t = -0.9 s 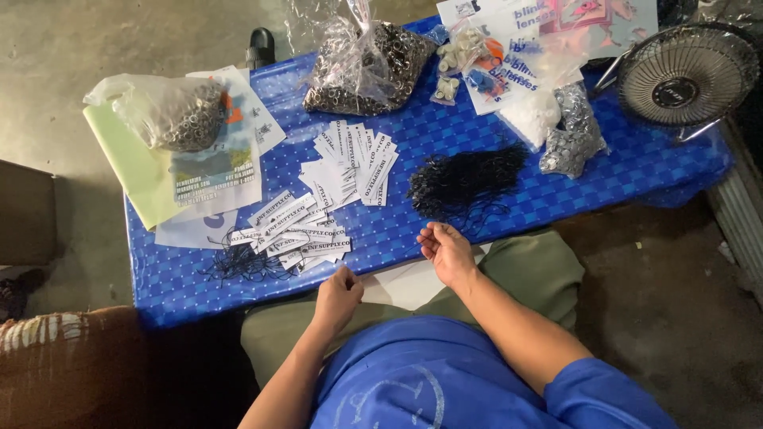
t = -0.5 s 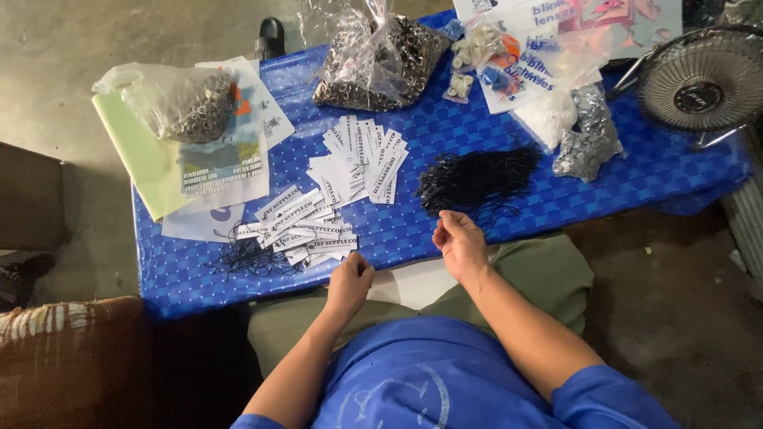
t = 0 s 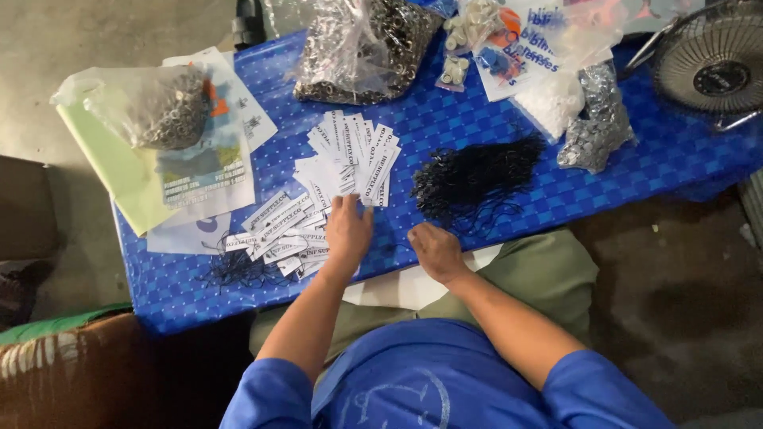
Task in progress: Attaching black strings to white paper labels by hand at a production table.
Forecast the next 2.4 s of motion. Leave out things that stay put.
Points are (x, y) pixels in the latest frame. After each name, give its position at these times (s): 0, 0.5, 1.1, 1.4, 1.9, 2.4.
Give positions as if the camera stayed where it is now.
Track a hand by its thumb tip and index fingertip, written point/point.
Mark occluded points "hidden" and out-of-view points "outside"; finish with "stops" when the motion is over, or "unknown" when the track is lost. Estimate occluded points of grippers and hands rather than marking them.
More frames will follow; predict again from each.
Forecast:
white printed paper label: hidden (361, 165) (343, 171) (364, 210) (394, 270) (386, 282)
thin black string: (402, 244) (397, 240) (394, 246) (401, 243) (392, 263) (383, 272)
left hand: (370, 210)/(358, 200) (373, 189)/(359, 190) (339, 192)/(336, 197) (359, 228)/(360, 227) (385, 263)/(386, 259) (375, 261)/(375, 255)
right hand: (410, 234)/(413, 239) (409, 232)/(411, 235) (409, 235)/(410, 236) (413, 233)/(412, 235) (399, 259)/(397, 264) (386, 270)/(384, 281)

